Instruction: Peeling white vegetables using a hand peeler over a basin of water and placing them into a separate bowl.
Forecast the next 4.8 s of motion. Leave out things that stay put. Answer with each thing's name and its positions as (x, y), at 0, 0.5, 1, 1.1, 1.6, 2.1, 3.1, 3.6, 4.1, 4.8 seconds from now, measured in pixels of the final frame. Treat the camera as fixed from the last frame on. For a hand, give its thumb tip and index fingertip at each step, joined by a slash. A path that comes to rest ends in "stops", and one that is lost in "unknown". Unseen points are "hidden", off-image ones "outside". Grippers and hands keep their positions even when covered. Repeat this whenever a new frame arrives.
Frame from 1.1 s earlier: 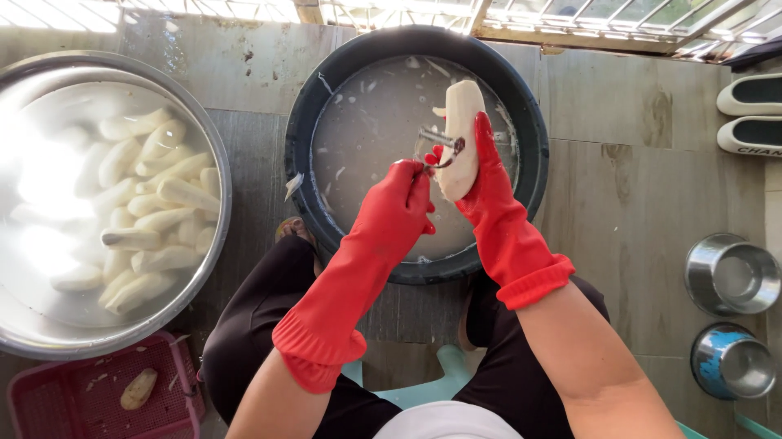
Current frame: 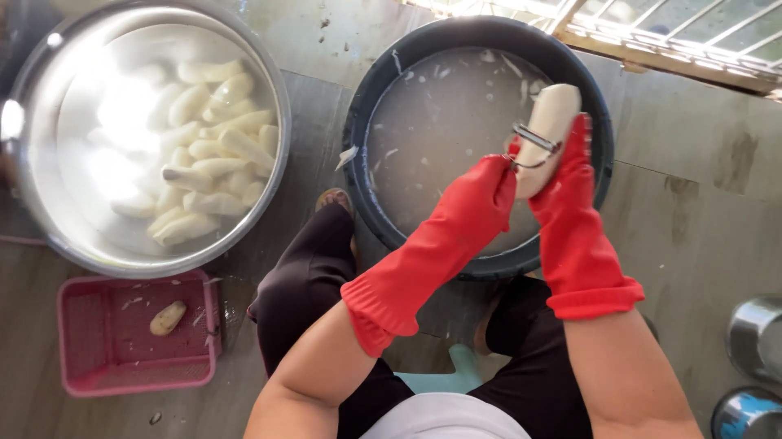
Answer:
long white root vegetable: (545, 139) (575, 136) (562, 143) (564, 144) (547, 146) (559, 142) (578, 144) (590, 145) (568, 142) (571, 143)
metal hand peeler: (530, 150) (510, 195) (539, 167) (526, 181) (534, 157) (521, 153) (514, 188) (518, 182) (531, 169) (488, 181)
left hand: (510, 174)/(513, 175) (493, 211)/(494, 213) (517, 185)/(517, 183) (505, 200)/(506, 199) (515, 178)/(514, 175) (505, 178)/(504, 176) (503, 200)/(499, 205) (495, 195)/(495, 192) (510, 187)/(508, 182) (475, 193)/(475, 186)
right hand: (566, 127)/(532, 121) (612, 122)/(570, 116) (602, 118)/(553, 110) (614, 120)/(565, 109) (583, 116)/(549, 118) (587, 121)/(565, 118) (598, 122)/(587, 120) (626, 164)/(599, 117) (597, 135)/(566, 116) (588, 118)/(588, 121)

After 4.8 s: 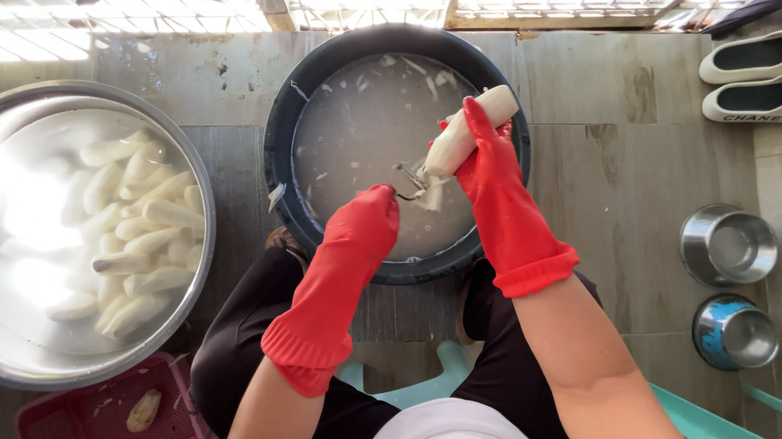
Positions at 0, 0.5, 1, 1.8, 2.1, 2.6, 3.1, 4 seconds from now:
long white root vegetable: (467, 130) (469, 131) (460, 136) (488, 125) (458, 133) (470, 136) (486, 125) (473, 134)
metal hand peeler: (407, 185) (410, 151) (419, 178) (403, 180) (415, 155) (437, 156) (393, 177) (420, 179)
left hand: (397, 200)/(397, 193) (397, 180)/(406, 174) (403, 198)/(404, 193) (390, 196)/(387, 192) (402, 179)/(406, 170) (419, 184)/(420, 169) (379, 200)/(378, 196) (389, 193)/(392, 184)
right hand: (470, 105)/(478, 105) (477, 121)/(469, 111) (460, 112)/(472, 109) (490, 96)/(493, 98) (457, 110)/(466, 110) (480, 110)/(474, 109) (489, 99)/(499, 107) (485, 127)/(485, 116)

